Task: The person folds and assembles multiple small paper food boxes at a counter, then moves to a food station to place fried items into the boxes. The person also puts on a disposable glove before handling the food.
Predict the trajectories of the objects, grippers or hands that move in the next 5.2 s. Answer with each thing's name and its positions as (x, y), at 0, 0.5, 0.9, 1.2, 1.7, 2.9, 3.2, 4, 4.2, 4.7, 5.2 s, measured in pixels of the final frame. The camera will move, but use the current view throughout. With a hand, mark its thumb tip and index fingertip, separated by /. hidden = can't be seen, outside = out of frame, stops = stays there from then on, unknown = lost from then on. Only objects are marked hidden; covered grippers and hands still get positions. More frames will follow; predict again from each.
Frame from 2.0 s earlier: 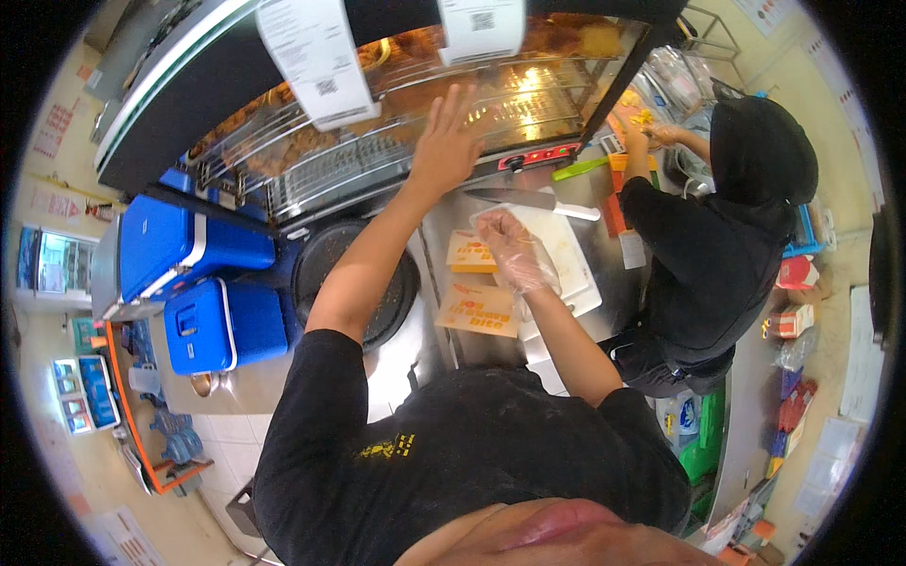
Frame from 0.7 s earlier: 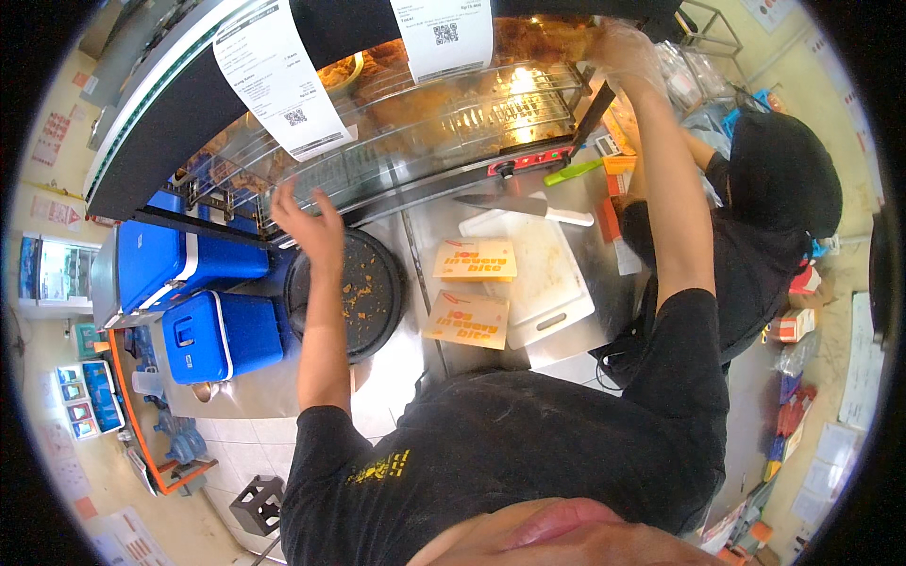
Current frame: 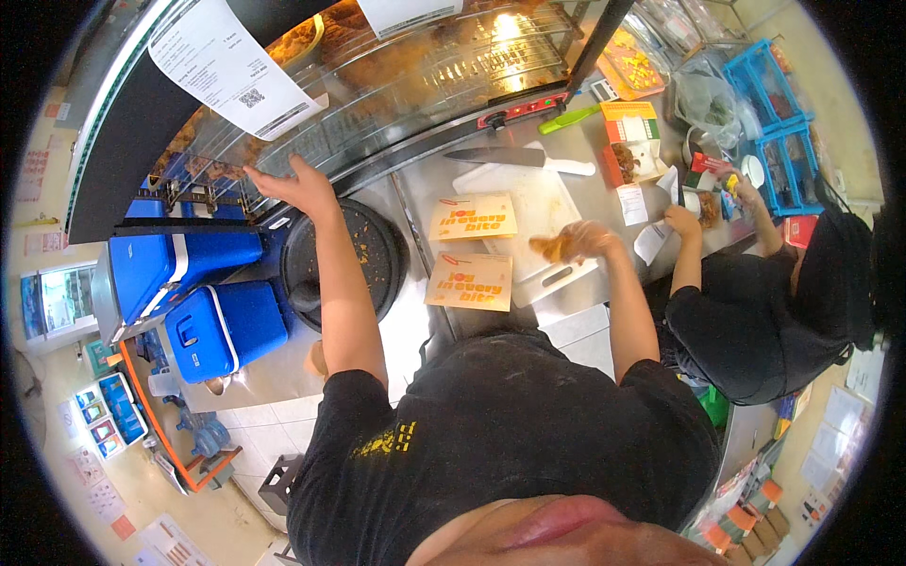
orange printed paper food box: (470, 282) (470, 282) (470, 282) (470, 282) (468, 283) (453, 290) stops
long fried chicken piece: (546, 246) (533, 245) (537, 243) (540, 230) (539, 221) stops
rounded fried chicken piece: (561, 252) (545, 249) (550, 255) (537, 253) (541, 247) stops
white wrapped rice portion: hidden hidden hidden hidden hidden hidden hidden hidden hidden (195, 338) (254, 291)
small blue cooler with hinged lid: (222, 330) (222, 330) (222, 330) (222, 330) (222, 330) (222, 330) (222, 330) (224, 315) (223, 315) (192, 312) (189, 325)
food warmer sliding glass door: (354, 113) (402, 76) (429, 68) (436, 114) (436, 114) (436, 114) (436, 114) hidden hidden hidden hidden
left hand: (296, 158)/(248, 169) (375, 127)/(320, 119) (400, 126)/(354, 102) (413, 211)/(389, 183) (446, 290)/(418, 273) (476, 368)/(467, 368) (414, 408)/(410, 403) (217, 374)/(197, 350) (207, 378)/(191, 357) (150, 342)/(141, 336) (135, 339)/(130, 332)
right hand: (565, 257)/(559, 242) (539, 249)/(546, 219) (536, 260)/(557, 236) (519, 260)/(544, 234) (523, 281)/(525, 248) (465, 263)/(442, 246) (395, 317)/(396, 308) (309, 356)/(308, 353) (283, 345)/(286, 345) (218, 378)/(212, 366) (255, 300)/(254, 295)

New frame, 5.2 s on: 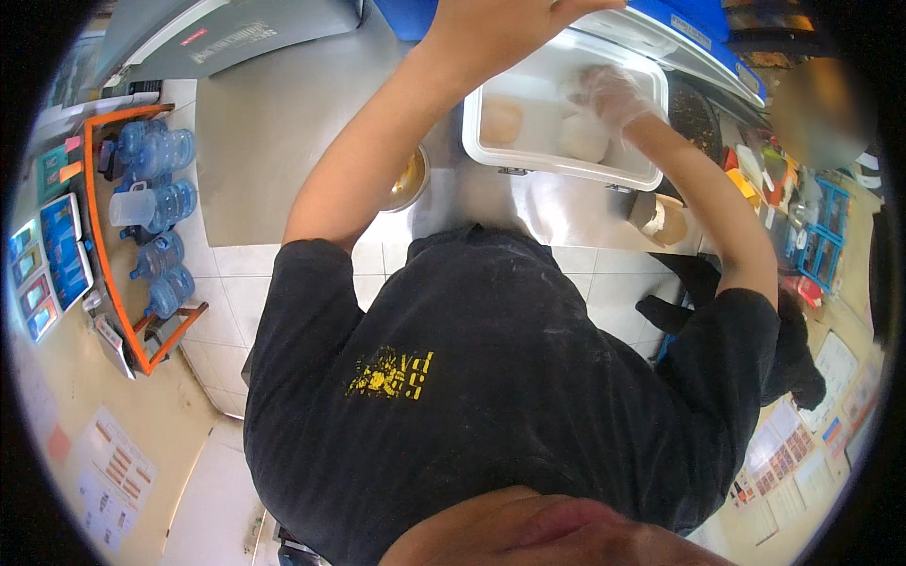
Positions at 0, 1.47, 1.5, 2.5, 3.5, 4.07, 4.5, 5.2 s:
orange printed paper food box: (726, 211) (726, 211) (726, 211) (726, 211) (744, 209) (750, 232) (754, 230) (740, 218)
white wrapped rice portion: (595, 93) (706, 328) (708, 329) (726, 323) (743, 293) (735, 224) hidden hidden
white wrapped rice portion: (583, 137) (688, 344) (690, 344) (709, 338) (730, 312) (735, 236) (736, 233) (718, 224)
brown paper bowl of rice: (660, 218) (660, 218) (660, 218) (676, 227) (796, 244) stops
small blue cooler with hinged lid: (580, 71) (535, 98) stops
left hand: (613, 0)/outside (652, 229)/(660, 223) (667, 239)/(674, 232) (654, 216)/(648, 211) (735, 200)/(733, 193) (741, 212)/(739, 208) (744, 204)/(743, 198) (730, 192)/(725, 187)
right hand: (593, 104)/(578, 95) (707, 355)/(691, 313) (710, 356)/(694, 314) (726, 348)/(715, 311) (746, 318)/(735, 285) (736, 244)/(733, 218) (739, 223)/(728, 216) (720, 211)/(710, 205)

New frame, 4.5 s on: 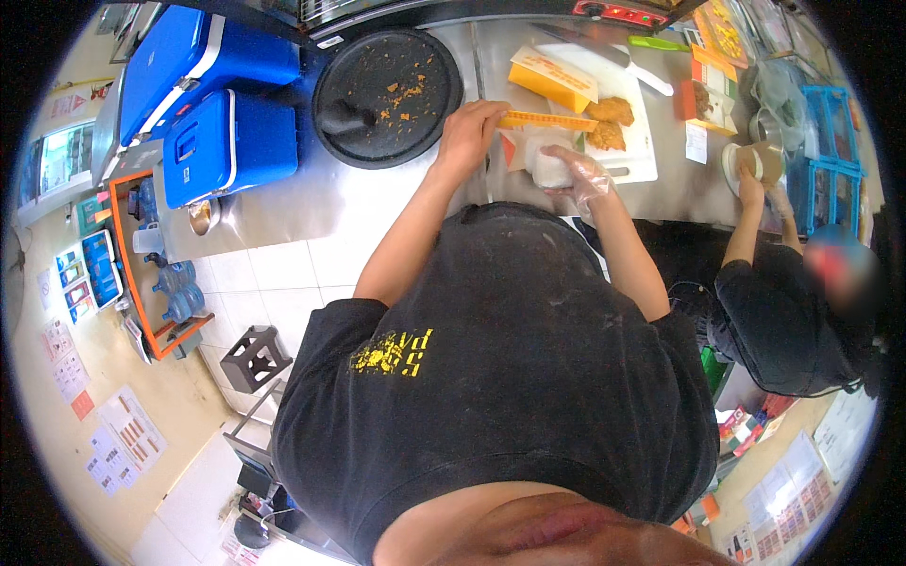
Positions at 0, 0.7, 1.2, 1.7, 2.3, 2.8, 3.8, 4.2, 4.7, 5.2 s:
orange printed paper food box: (541, 146) (526, 141) (518, 182) (518, 182) (518, 182) (518, 182) (513, 173) (504, 156) (493, 158) (493, 158)
orange printed paper food box: (552, 79) (552, 79) (552, 79) (554, 91) (532, 88) (526, 101) stops
white wrapped rice portion: (552, 168) (539, 168) (554, 200) (544, 212) (519, 134) (517, 122) (512, 100) stops
left hand: (501, 114)/(505, 107) (494, 111)/(496, 109) (496, 120)/(501, 122) (542, 83)/(532, 68) (496, 98)/(492, 81) (492, 103)/(487, 85) (475, 186)/(465, 169) (472, 172)/(461, 155) (455, 183)/(446, 181) (577, 182)/(547, 162)
right hand: (542, 150)/(541, 150) (532, 149)/(530, 148) (555, 173)/(550, 174) (547, 182)/(538, 182) (519, 110)/(510, 107) (515, 91)/(520, 94) (543, 184)/(550, 175) (582, 151)/(582, 142) (557, 116)/(552, 112) (636, 99)/(638, 85)

